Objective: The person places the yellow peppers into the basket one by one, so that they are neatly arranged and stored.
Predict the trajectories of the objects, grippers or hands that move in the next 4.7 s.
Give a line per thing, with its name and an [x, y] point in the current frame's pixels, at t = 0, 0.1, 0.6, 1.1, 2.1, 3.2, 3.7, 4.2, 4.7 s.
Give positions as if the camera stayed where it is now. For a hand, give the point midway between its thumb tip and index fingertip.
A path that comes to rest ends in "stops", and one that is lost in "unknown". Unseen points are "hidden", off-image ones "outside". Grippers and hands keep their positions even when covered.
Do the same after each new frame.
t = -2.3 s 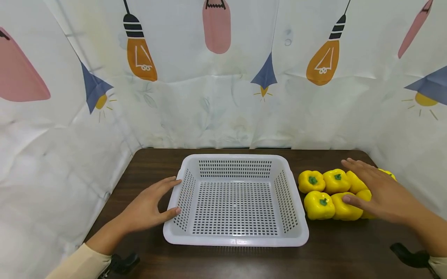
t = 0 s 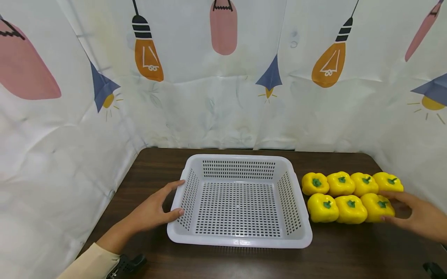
yellow bell pepper: [377, 208] [377, 208] [377, 207] [377, 207] [384, 204] [382, 186] [374, 182] [365, 178] [357, 175]
right hand: [376, 206] [375, 207] [376, 206] [376, 207] [389, 201] [385, 184] [375, 179] [366, 177] [357, 173]

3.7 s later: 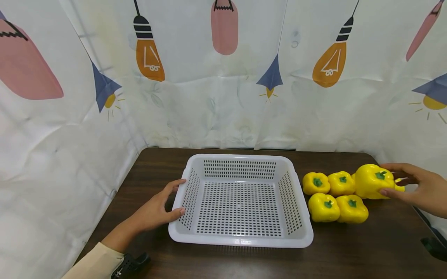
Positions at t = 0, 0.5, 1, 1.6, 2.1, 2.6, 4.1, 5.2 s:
yellow bell pepper: [374, 181] [365, 178] [356, 175] [346, 172] [335, 169] [325, 165] [303, 161] [289, 158]
right hand: [376, 179] [367, 177] [358, 172] [349, 170] [336, 168] [327, 164] [303, 159] [289, 156]

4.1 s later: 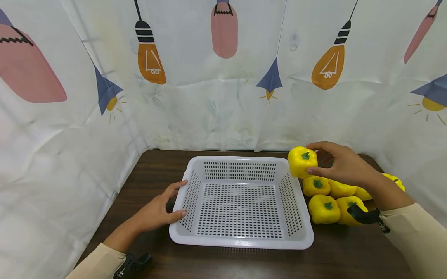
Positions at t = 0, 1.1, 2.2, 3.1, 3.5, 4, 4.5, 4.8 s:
yellow bell pepper: [302, 162] [289, 160] [274, 159] [261, 160] [255, 160] [250, 162] [245, 163] [242, 163]
right hand: [303, 160] [289, 158] [272, 157] [258, 158] [252, 159] [247, 160] [241, 161] [238, 162]

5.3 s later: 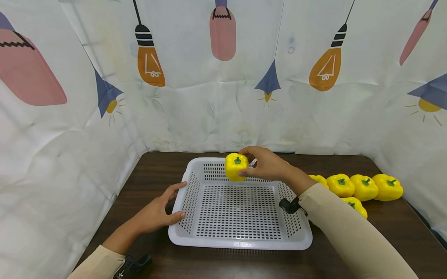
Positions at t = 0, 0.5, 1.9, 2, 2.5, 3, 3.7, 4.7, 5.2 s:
yellow bell pepper: [237, 167] [232, 169] [220, 174] [219, 174] [216, 175] [213, 178] [209, 181] stops
right hand: [232, 166] [226, 168] [215, 172] [214, 172] [210, 174] [206, 177] [203, 181] [202, 182] [205, 180]

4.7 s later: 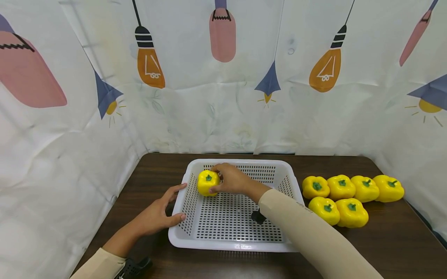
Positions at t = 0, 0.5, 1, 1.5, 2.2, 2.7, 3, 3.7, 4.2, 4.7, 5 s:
right hand: [202, 184] [205, 181] [214, 172] [228, 165] [246, 167] [260, 167] [267, 169] [287, 174] [300, 179] [316, 185] [325, 189]

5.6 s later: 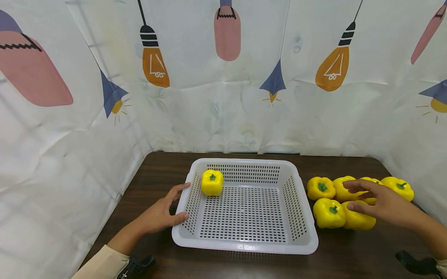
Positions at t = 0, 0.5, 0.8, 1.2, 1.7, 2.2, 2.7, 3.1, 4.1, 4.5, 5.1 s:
yellow bell pepper: [359, 215] [359, 215] [359, 215] [359, 215] [357, 214] [358, 214] [361, 205] [361, 196] [341, 184] [335, 183] [324, 182]
right hand: [343, 197] [350, 202] [355, 205] [356, 211] [357, 215] [358, 214] [364, 205] [364, 193] [343, 180] [335, 179] [323, 178]

